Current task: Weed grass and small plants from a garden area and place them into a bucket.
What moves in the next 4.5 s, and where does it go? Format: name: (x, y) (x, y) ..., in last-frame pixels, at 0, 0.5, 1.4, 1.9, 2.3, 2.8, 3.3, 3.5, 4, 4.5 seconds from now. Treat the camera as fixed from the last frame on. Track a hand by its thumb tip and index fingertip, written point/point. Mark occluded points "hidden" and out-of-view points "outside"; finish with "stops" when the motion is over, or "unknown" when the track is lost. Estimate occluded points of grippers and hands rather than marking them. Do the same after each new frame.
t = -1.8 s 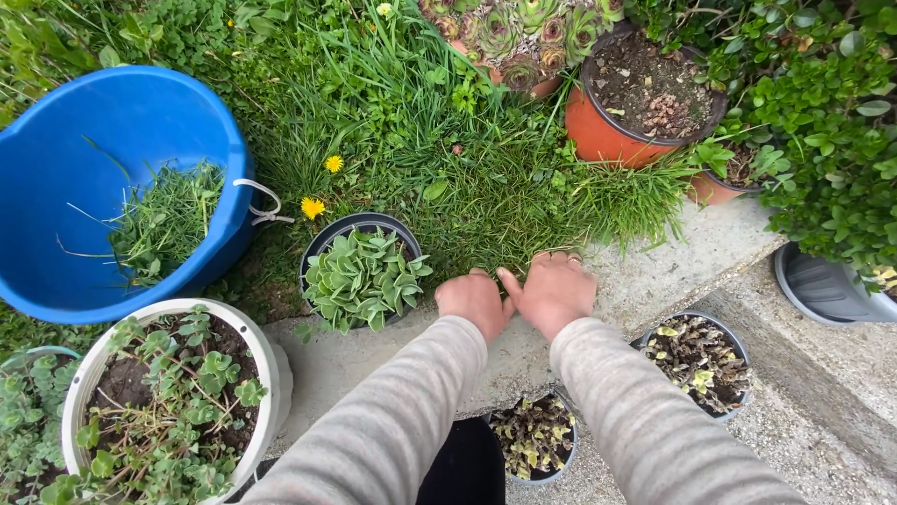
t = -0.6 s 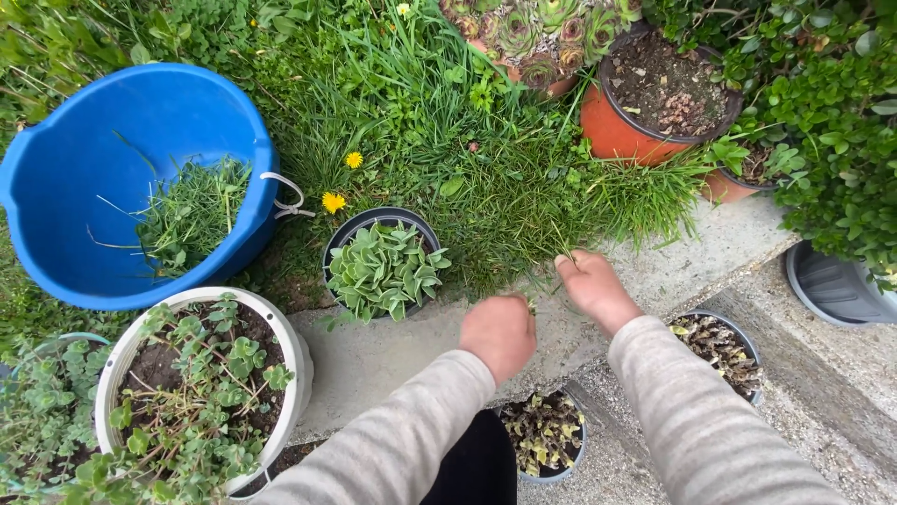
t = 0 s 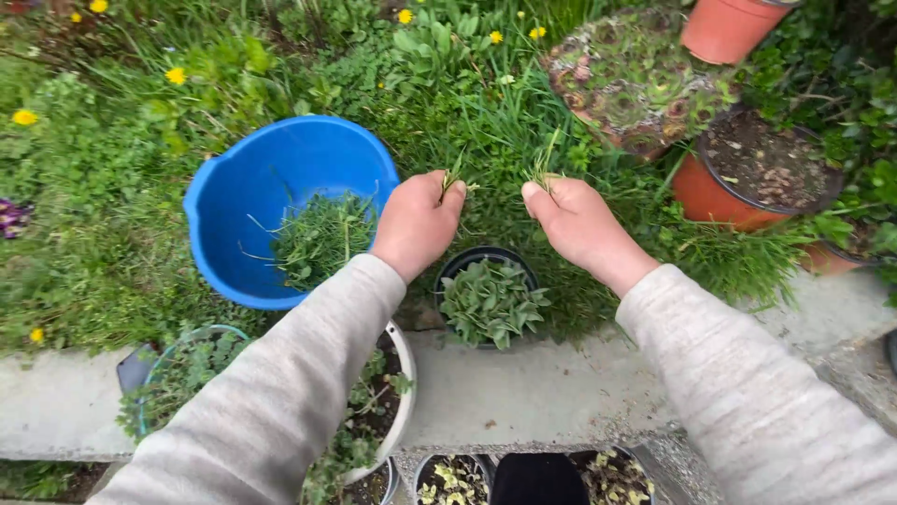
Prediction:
grass stems with pale root: hidden hidden hidden hidden hidden hidden (636, 281) (639, 287) (674, 304) (665, 321)
left hand: (457, 187)/(450, 203) (283, 199)/(263, 223) (346, 223)/(350, 221) (506, 264)/(490, 263) (579, 286)/(552, 285) (587, 297)/(561, 286) (568, 311)/(560, 319) (574, 315)/(569, 323) (603, 311)/(576, 322) (580, 332)/(573, 337)
right hand: (527, 190)/(536, 220) (310, 187)/(342, 184) (581, 178)/(567, 177) (735, 224)/(713, 223) (712, 283)/(708, 279) (643, 281)/(664, 275) (639, 291)/(639, 297) (641, 292)/(637, 313) (668, 310)/(667, 331) (660, 331)/(656, 350)

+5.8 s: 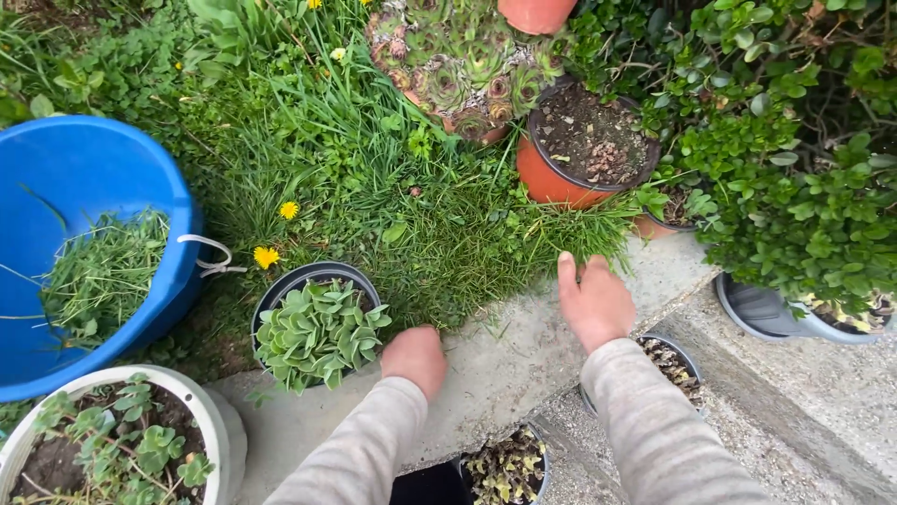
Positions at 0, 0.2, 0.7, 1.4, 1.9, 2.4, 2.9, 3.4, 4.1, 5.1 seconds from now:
grass stems with pale root: hidden hidden hidden (576, 273) (575, 273) (578, 273) (577, 275) (655, 242) hidden (482, 282)
small handful of thin grass blades: hidden hidden (492, 283) (540, 230) hidden hidden hidden hidden hidden (449, 291)
left hand: (430, 351)/(429, 358) (436, 364)/(437, 373) (493, 300)/(486, 307) (546, 240)/(525, 252) (530, 250)/(522, 251) (532, 261)/(530, 263) (485, 302)/(477, 302) (531, 277)/(485, 286) (496, 305)/(489, 308) (454, 311)/(472, 320)
right hand: (556, 256)/(575, 284) (557, 262)/(599, 283) (564, 272)/(555, 288) (582, 275)/(573, 296) (581, 275)/(569, 298) (581, 275)/(572, 297) (574, 280)/(569, 302) (647, 249)/(640, 262) (588, 269)/(591, 284) (502, 321)/(515, 348)

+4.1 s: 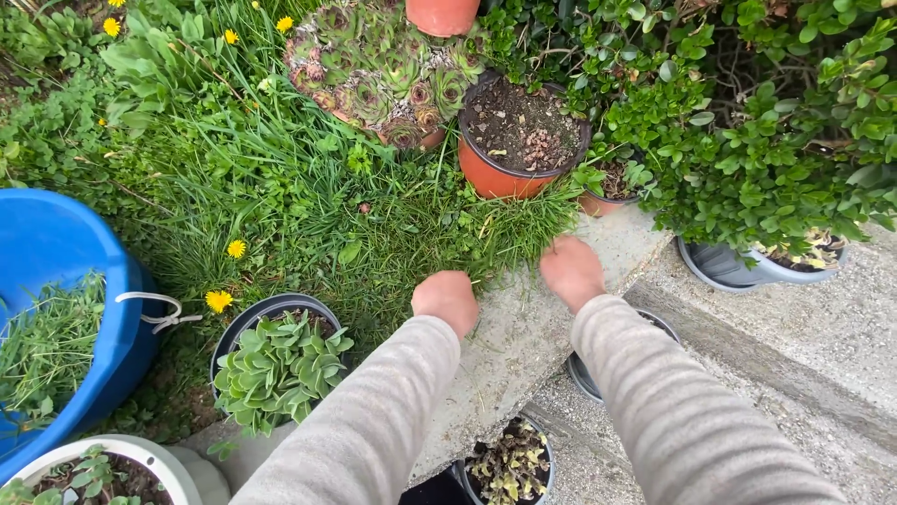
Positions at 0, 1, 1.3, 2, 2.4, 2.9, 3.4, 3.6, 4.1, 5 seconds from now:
grass stems with pale root: hidden (435, 284) (391, 275) outside hidden hidden hidden hidden hidden hidden
small handful of thin grass blades: hidden (412, 299) (365, 274) hidden hidden hidden hidden hidden hidden hidden
left hand: (466, 304)/(460, 309) (419, 318)/(439, 324) (374, 284)/(397, 289) outside outside (112, 333)/(135, 329) (275, 302)/(286, 315) (306, 294)/(312, 302) (334, 239)/(345, 233) (431, 200)/(425, 195)
right hand: (548, 253)/(554, 268) (461, 319)/(478, 344) (418, 304)/(444, 324) outside outside (308, 276)/(294, 276) (471, 218)/(461, 215) (459, 184)/(477, 175) (451, 149)/(439, 161) (455, 253)/(463, 259)

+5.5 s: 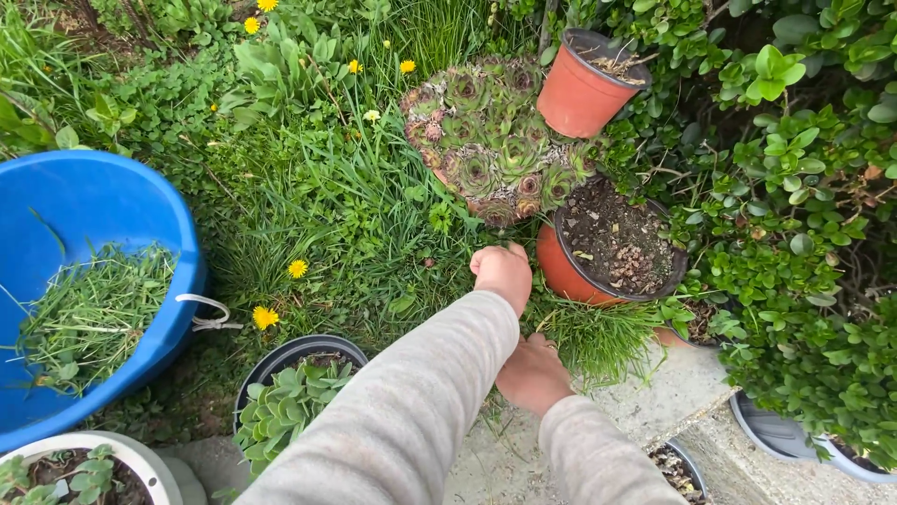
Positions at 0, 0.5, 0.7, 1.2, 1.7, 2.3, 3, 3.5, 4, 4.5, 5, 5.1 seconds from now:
left hand: (508, 276)/(505, 256) (488, 317)/(488, 324) (406, 283)/(412, 288) (430, 266)/(411, 264) (415, 300)/(412, 309) (374, 298)/(376, 307) (409, 267)/(395, 281) (447, 293)/(432, 295) (469, 329)/(461, 328) (413, 299)/(406, 307) (455, 312)/(447, 321) (450, 320)/(443, 327)
right hand: (492, 358)/(507, 358) (505, 365)/(521, 354) (501, 362)/(514, 352) (472, 276)/(495, 269) (465, 254)/(472, 240) (478, 266)/(475, 268) (448, 323)/(480, 342) (452, 331)/(473, 339) (467, 337)/(474, 333) (500, 328)/(487, 340) (503, 326)/(500, 343) (504, 327)/(500, 345)

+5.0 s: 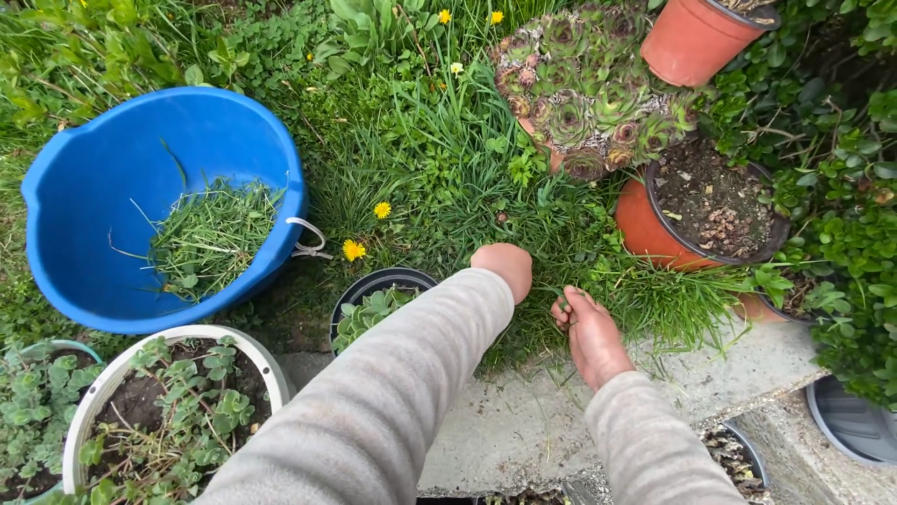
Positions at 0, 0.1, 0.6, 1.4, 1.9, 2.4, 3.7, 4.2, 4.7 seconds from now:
small black pot with variegated succulent: (374, 309) (374, 309) (374, 309) (374, 309) (374, 309) (374, 309) (380, 359) (435, 389) (483, 445)
long green grass blade: (558, 293) (557, 292) (524, 261) (443, 185) (35, 159) hidden hidden hidden hidden
left hand: (519, 272)/(509, 280) (513, 278)/(505, 285) (480, 237)/(469, 250) (290, 153)/(298, 182) (127, 215)/(113, 180) (183, 238)/(189, 250) (297, 259)/(312, 254) (441, 255)/(432, 266) (485, 278)/(497, 290)
right hand: (569, 286)/(565, 301) (571, 286)/(566, 302) (523, 301)/(562, 315) (456, 201)/(464, 224) (105, 171)/(122, 88) (241, 166)/(204, 157) (454, 321)/(443, 318) (496, 352)/(480, 333) (511, 418)/(520, 391)

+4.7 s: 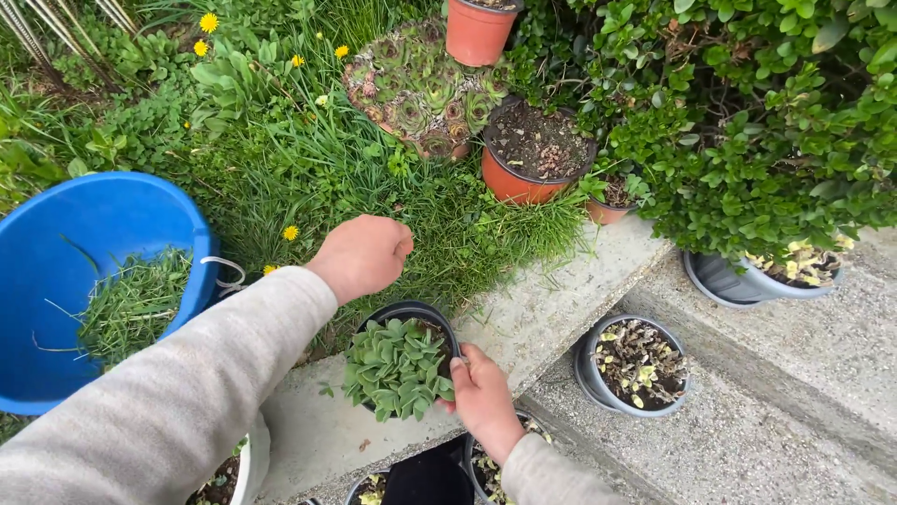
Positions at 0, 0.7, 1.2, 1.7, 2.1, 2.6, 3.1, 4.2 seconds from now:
small black pot with variegated succulent: (402, 362) (413, 389) stops
left hand: (386, 253)/(403, 262) (468, 266)/(467, 277) (479, 250)/(484, 265) (492, 246)/(495, 259) (492, 254)/(488, 267) (491, 273)/(485, 283) (511, 283)/(494, 282) (514, 271)/(512, 278)
right hand: (451, 363)/(456, 342) (584, 241)/(594, 248) (572, 226)/(564, 233) (534, 275)/(541, 305) (531, 251)/(591, 242) (555, 255)/(554, 275) (575, 274)/(566, 304) (576, 280)/(580, 302)

